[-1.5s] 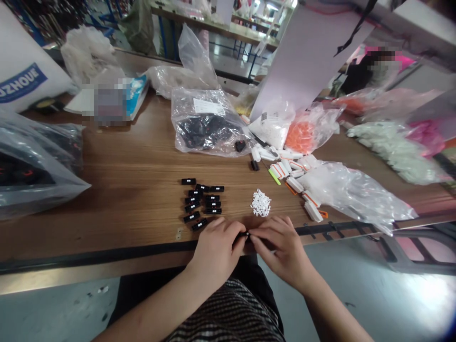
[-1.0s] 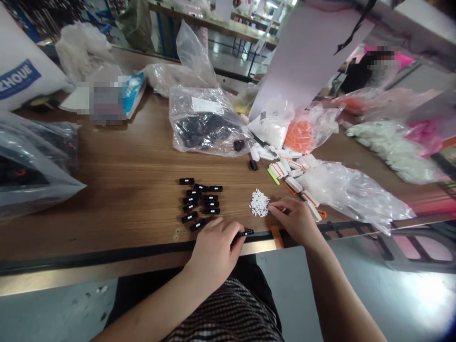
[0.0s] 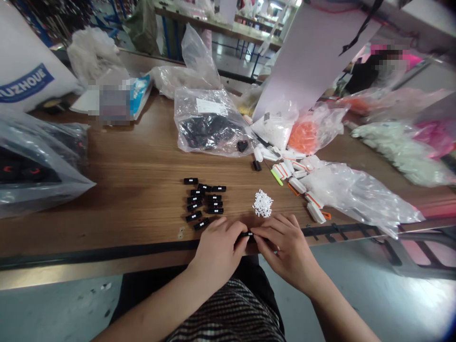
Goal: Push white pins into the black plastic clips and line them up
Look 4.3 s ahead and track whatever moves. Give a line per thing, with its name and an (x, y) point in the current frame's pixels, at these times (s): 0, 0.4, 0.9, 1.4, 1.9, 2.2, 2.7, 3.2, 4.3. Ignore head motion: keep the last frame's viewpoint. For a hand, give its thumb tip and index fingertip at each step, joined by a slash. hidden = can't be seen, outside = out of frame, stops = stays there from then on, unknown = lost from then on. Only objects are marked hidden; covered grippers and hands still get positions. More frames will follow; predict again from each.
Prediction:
black plastic clip: (247, 234) (248, 234) (242, 189) (202, 179) stops
black plastic clip: (257, 165) (257, 165) (257, 165) (257, 165) (254, 171) (253, 208) (248, 227) (247, 229) (247, 231)
left hand: (244, 236)/(245, 235) (244, 236)/(246, 235) (247, 239)/(245, 246) (247, 240)/(245, 244) (248, 239)/(245, 243) (240, 230)/(245, 214) (244, 231)/(253, 219) (244, 233)/(250, 230) (243, 234)/(248, 232)
right hand: (257, 236)/(250, 237) (256, 239)/(249, 227) (247, 191)/(245, 191) (217, 173)/(214, 173) (254, 174)/(252, 170) (253, 212)/(253, 208) (255, 235)/(250, 225) (275, 211)/(275, 216) (252, 230)/(252, 237)

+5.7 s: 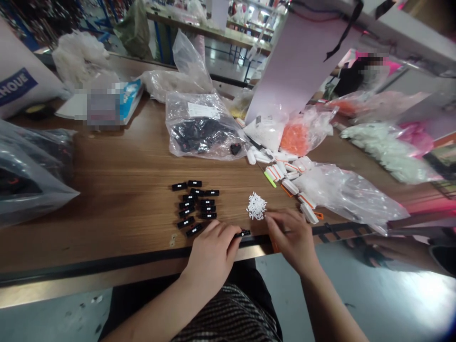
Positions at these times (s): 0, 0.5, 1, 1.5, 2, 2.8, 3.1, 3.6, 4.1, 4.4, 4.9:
black plastic clip: (242, 234) (242, 233) (243, 234) (242, 235) (242, 235) (242, 235) (243, 235) (244, 237) (232, 208) (185, 160) (190, 171)
pick tool with lime-green handle: (270, 179) (270, 179) (270, 179) (270, 179) (270, 179) (269, 178) (268, 178) (269, 177) (260, 169) (240, 148) (236, 151)
left hand: (237, 238)/(241, 237) (238, 238)/(241, 237) (237, 238)/(241, 236) (238, 238)/(241, 237) (238, 238)/(240, 237) (237, 239)/(241, 238) (237, 239)/(241, 238) (238, 240)/(242, 240) (221, 211)/(224, 206) (183, 165)/(183, 161) (188, 175)/(191, 169)
right hand: (267, 219)/(264, 219) (271, 212)/(272, 218) (270, 212)/(268, 214) (250, 233)/(248, 238) (250, 236)/(243, 234) (276, 185)/(275, 183) (273, 185)/(272, 183) (274, 183)/(271, 182) (265, 172)/(262, 171) (234, 156)/(233, 159) (225, 157)/(228, 168)

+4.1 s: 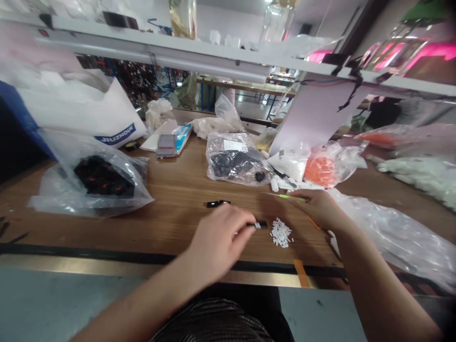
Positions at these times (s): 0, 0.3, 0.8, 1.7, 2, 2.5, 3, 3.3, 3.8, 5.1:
black plastic clip: (259, 224) (220, 184) (221, 193) stops
pick tool with lime-green handle: (284, 196) (266, 177) (262, 180) (246, 178) (247, 178) (253, 182) (253, 182) (253, 184) (254, 183) (242, 180)
left hand: (250, 226)/(253, 222) (218, 187)/(218, 184) (219, 195)/(222, 191) stops
right hand: (288, 199)/(285, 199) (260, 183)/(259, 185) (252, 183)/(254, 193) (235, 175)/(232, 188) (237, 178)/(233, 188) (243, 186)/(237, 192) (242, 187)/(238, 193) (241, 188)/(236, 194) (244, 186)/(238, 191) (233, 181)/(230, 192)

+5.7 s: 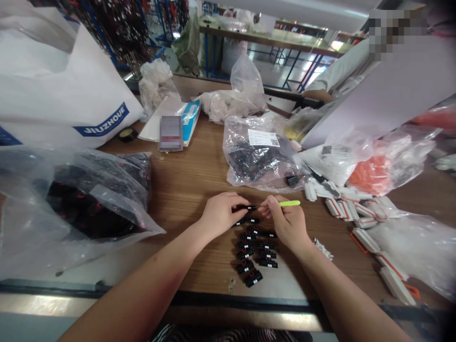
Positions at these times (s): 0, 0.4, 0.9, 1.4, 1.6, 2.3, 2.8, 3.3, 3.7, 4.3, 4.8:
pick tool with lime-green handle: (286, 203) (276, 207) (284, 205) (274, 209) (285, 207) (282, 205) (295, 209) (285, 209) (298, 213) (279, 220) (275, 217)
left hand: (245, 211)/(251, 206) (244, 211)/(251, 207) (245, 210)/(251, 207) (245, 211)/(250, 208) (245, 211)/(250, 207) (245, 211)/(251, 207) (243, 210)/(246, 202) (248, 210)/(252, 206) (241, 219)/(240, 208) (235, 223)/(239, 221) (235, 223)/(239, 221)
right hand: (269, 198)/(261, 209) (260, 203)/(256, 215) (267, 199)/(258, 208) (258, 205)/(255, 218) (266, 202)/(258, 211) (263, 199)/(256, 210) (275, 201)/(264, 209) (269, 203)/(261, 212) (278, 206)/(264, 211) (260, 216)/(253, 226) (256, 212)/(250, 223)

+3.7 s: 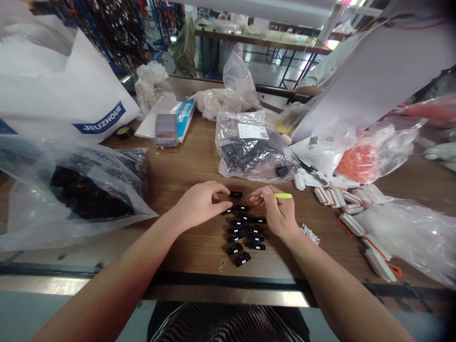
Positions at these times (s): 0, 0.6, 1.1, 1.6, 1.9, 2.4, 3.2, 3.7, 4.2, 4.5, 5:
black plastic clip: (228, 210) (226, 207) (227, 207) (227, 207) (227, 207) (227, 207) (219, 197) hidden hidden hidden hidden
pick tool with lime-green handle: (280, 196) (263, 203) (260, 200) (262, 202) (260, 203) (257, 204) (282, 192) (272, 197) (277, 200) stops
left hand: (230, 205)/(230, 196) (225, 210)/(229, 208) (225, 210)/(229, 208) (224, 210)/(229, 209) (224, 210)/(229, 210) (224, 210)/(229, 210) (220, 200)/(223, 195) (236, 210)/(240, 203) (237, 211)/(244, 206) (235, 210)/(239, 208) (234, 210)/(238, 209)
right hand: (262, 189)/(251, 196) (246, 199)/(240, 210) (242, 196)/(238, 208) (243, 198)/(237, 208) (241, 200)/(235, 209) (239, 201)/(234, 212) (263, 190)/(261, 203) (256, 195)/(251, 205) (260, 195)/(252, 205) (260, 195)/(252, 205) (256, 197)/(250, 208)

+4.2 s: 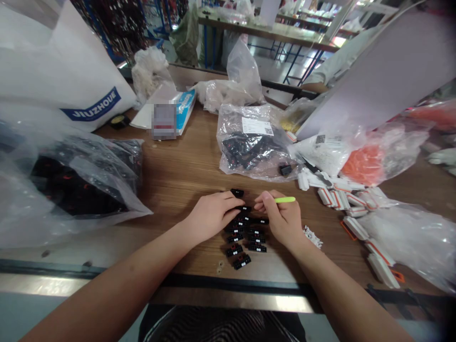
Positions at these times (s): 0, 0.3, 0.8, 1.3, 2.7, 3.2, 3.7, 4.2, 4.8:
black plastic clip: (243, 209) (242, 207) (241, 206) (241, 207) (226, 198) hidden hidden hidden hidden
black plastic clip: (245, 218) (245, 218) (245, 218) (245, 218) (245, 218) (244, 217) (238, 211) stops
pick tool with lime-green handle: (282, 200) (282, 201) (279, 202) (278, 206) (294, 203) (282, 207) (284, 209) (280, 210) (270, 214)
left hand: (238, 210)/(245, 205) (236, 209)/(240, 207) (235, 209)/(239, 208) (235, 209)/(240, 209) (225, 202)/(231, 198) (240, 216)/(245, 215) (236, 213)/(241, 211) stops
right hand: (264, 195)/(255, 204) (265, 195)/(255, 205) (260, 196)/(253, 208) (259, 200)/(251, 210) (274, 197)/(267, 212) (263, 205)/(260, 220) (263, 202)/(255, 213) (260, 204)/(252, 214) (254, 209)/(249, 220)

